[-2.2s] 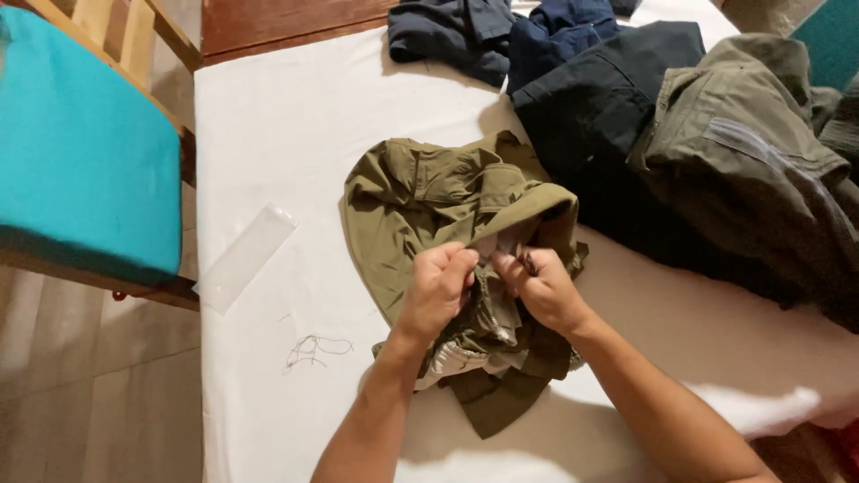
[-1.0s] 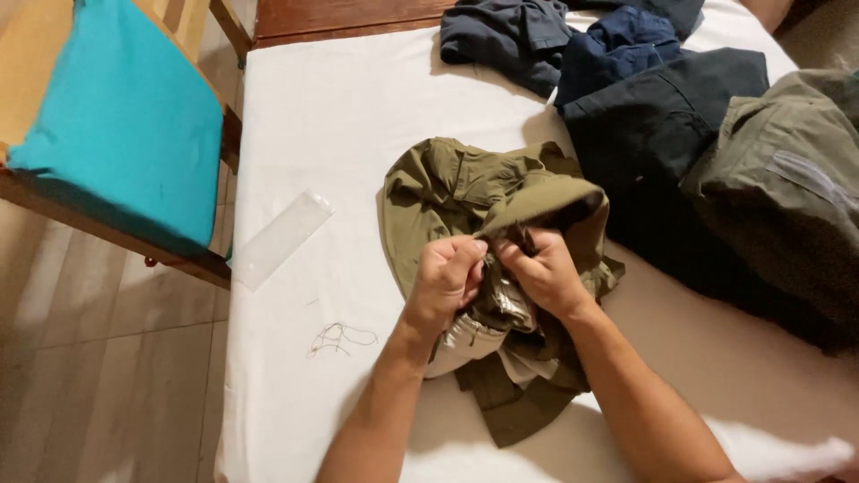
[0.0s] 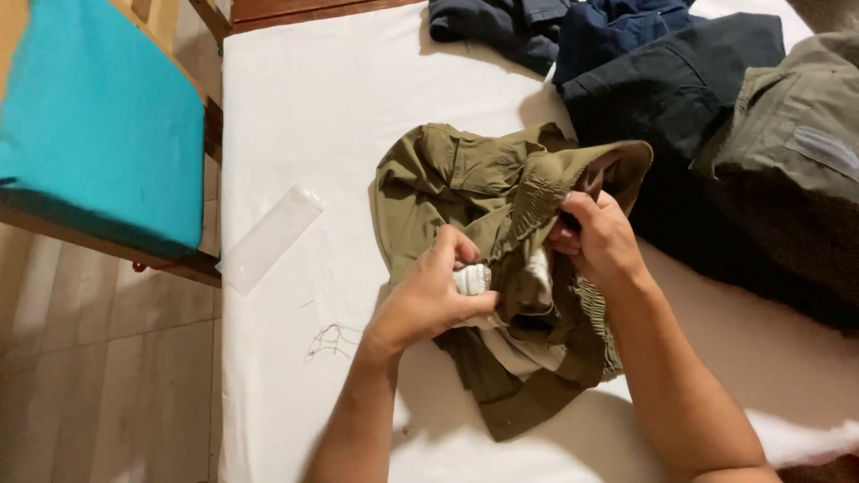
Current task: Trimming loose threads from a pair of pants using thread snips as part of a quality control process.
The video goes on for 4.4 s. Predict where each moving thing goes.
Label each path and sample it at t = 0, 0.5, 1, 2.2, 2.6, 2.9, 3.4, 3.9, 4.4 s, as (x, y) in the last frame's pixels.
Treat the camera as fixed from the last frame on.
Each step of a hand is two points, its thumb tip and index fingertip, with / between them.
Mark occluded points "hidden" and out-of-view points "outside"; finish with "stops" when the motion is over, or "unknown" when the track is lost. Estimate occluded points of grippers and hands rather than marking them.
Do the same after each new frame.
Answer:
olive green cargo pants: (510, 262) (508, 262) (499, 265) stops
black thread snips: (580, 204) (569, 274) (520, 270) (477, 263) (485, 261) (486, 258) (480, 251) (479, 255) (456, 278)
left hand: (495, 303)/(467, 264) (397, 251)/(432, 221) (373, 259)/(398, 259) (459, 288)/(452, 308) (463, 272)/(457, 297) (449, 281)/(440, 302) (450, 277)/(438, 301) (457, 276)/(444, 290) (451, 281)/(441, 289)
right hand: (560, 196)/(559, 218) (525, 296)/(528, 240) (522, 265)/(505, 227) (475, 269)/(475, 262) (463, 262)/(461, 262) (460, 258)/(458, 260) (448, 261)/(455, 258) (454, 269)/(460, 262) (457, 259)/(461, 307)

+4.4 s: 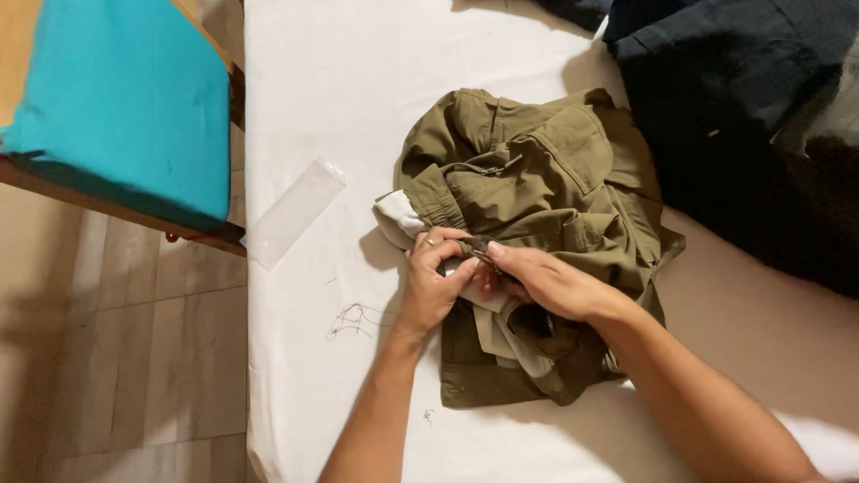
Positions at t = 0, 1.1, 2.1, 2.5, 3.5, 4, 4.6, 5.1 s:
black thread snips: (489, 260) (495, 257) (492, 255) (489, 255) (521, 227) (520, 232) (507, 260) (498, 253)
right hand: (490, 240)/(492, 292) (494, 241)/(501, 277) (492, 239)/(501, 273) (491, 239)/(497, 271) (502, 219)/(504, 219) (499, 232)/(497, 233) (508, 233)/(507, 281) (497, 233)/(508, 276)

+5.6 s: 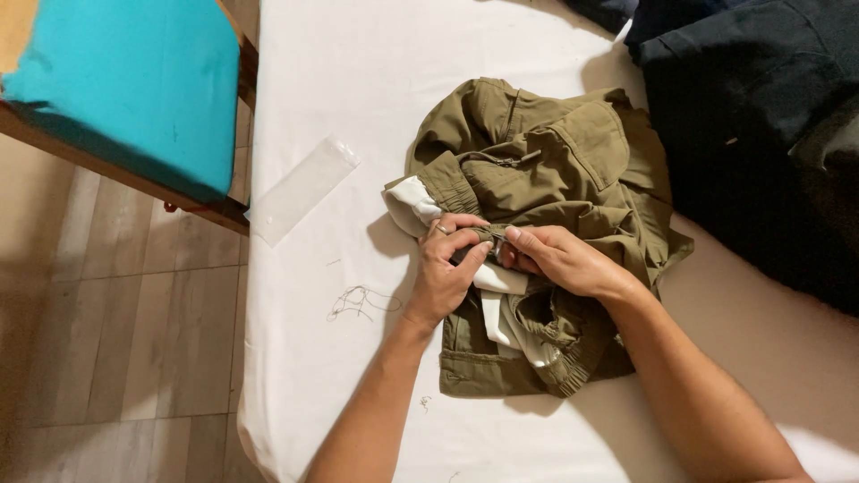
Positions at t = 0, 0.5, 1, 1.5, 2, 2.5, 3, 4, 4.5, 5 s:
black thread snips: (506, 244) (505, 244) (517, 235) (533, 228) (542, 222) (510, 247) (508, 249) (537, 227) (545, 214) (525, 233)
left hand: (489, 242)/(486, 251) (489, 241)/(485, 252) (494, 247)/(489, 259) (500, 246)/(481, 258) (495, 243)/(485, 262) (488, 245)/(479, 258) (490, 247)/(483, 258) (493, 248)/(484, 259) (496, 253)/(488, 268) (483, 248)/(473, 250)
right hand: (508, 224)/(514, 268) (507, 225)/(509, 261) (505, 227)/(505, 225) (511, 225)/(510, 232) (511, 224)/(512, 216) (503, 232)/(516, 276) (507, 235)/(522, 275) (504, 226)/(496, 219) (519, 209)/(518, 213) (502, 229)/(499, 236)

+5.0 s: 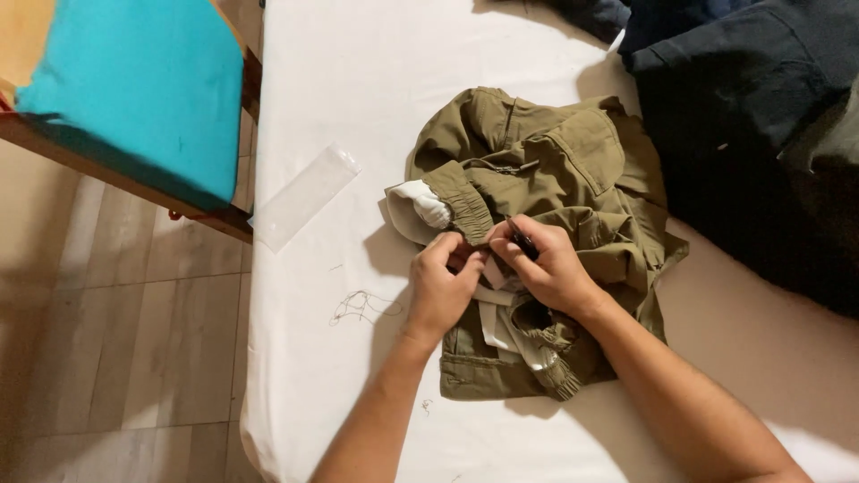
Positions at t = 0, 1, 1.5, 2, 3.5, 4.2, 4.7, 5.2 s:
black thread snips: (521, 239) (506, 256) (502, 253) (502, 253) (523, 240) (517, 243) (518, 232) (510, 266)
right hand: (498, 235)/(495, 242) (496, 240)/(501, 269) (496, 241)/(502, 271) (497, 239)/(501, 268) (498, 228)/(493, 224) (499, 237)/(491, 242) (498, 236)/(495, 233) (512, 233)/(490, 272)

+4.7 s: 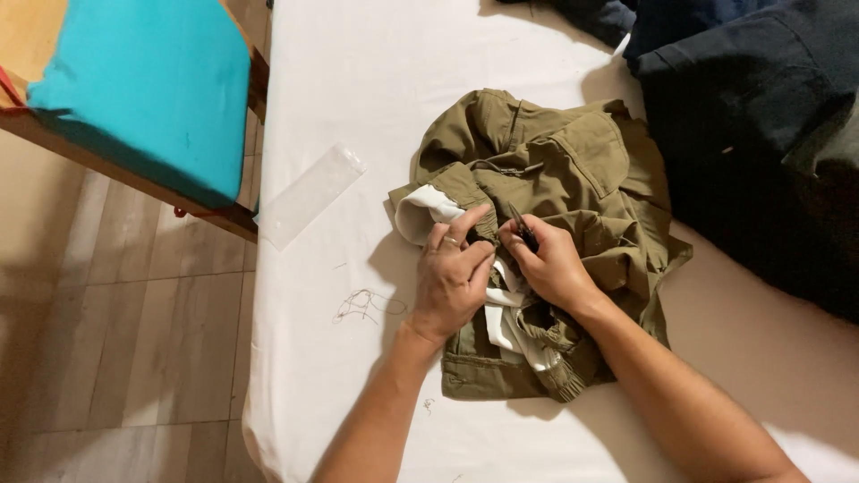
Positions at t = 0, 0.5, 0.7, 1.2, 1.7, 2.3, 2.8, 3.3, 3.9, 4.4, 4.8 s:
black thread snips: (523, 231) (516, 264) (500, 255) (502, 255) (500, 255) (500, 256) (500, 253) (520, 242) (535, 233) (527, 234) (518, 243)
right hand: (504, 235)/(500, 232) (519, 231)/(496, 270) (504, 238)/(499, 275) (504, 242)/(504, 278) (501, 243)/(502, 277) (500, 243)/(503, 276) (498, 243)/(502, 274) (497, 239)/(495, 227) (513, 225)/(512, 225) (507, 238)/(505, 232) (530, 229)/(513, 240)

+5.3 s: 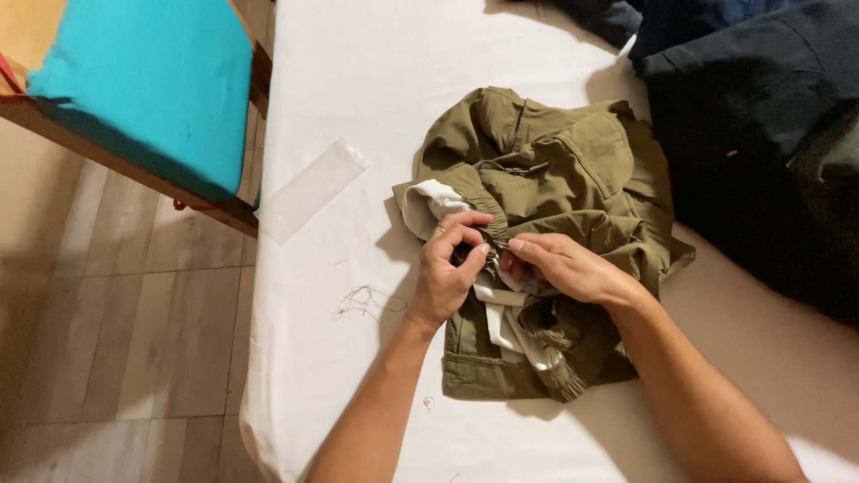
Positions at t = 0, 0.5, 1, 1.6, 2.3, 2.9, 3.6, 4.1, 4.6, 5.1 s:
black thread snips: (509, 252) (509, 255) (539, 227) (530, 234) (524, 256) (515, 255) (512, 254) (509, 254) (507, 253) (542, 232)
left hand: (487, 245)/(482, 253) (487, 245)/(482, 252) (492, 254)/(488, 261) (499, 261)/(497, 263) (493, 254)/(492, 255) stops
right hand: (509, 243)/(508, 277) (506, 248)/(509, 266) (513, 231)/(511, 227) (507, 245)/(513, 238) (516, 234)/(513, 277) (511, 237)/(512, 280) (511, 237)/(513, 281) (508, 237)/(511, 280) (504, 237)/(509, 276) (535, 203)/(521, 234)

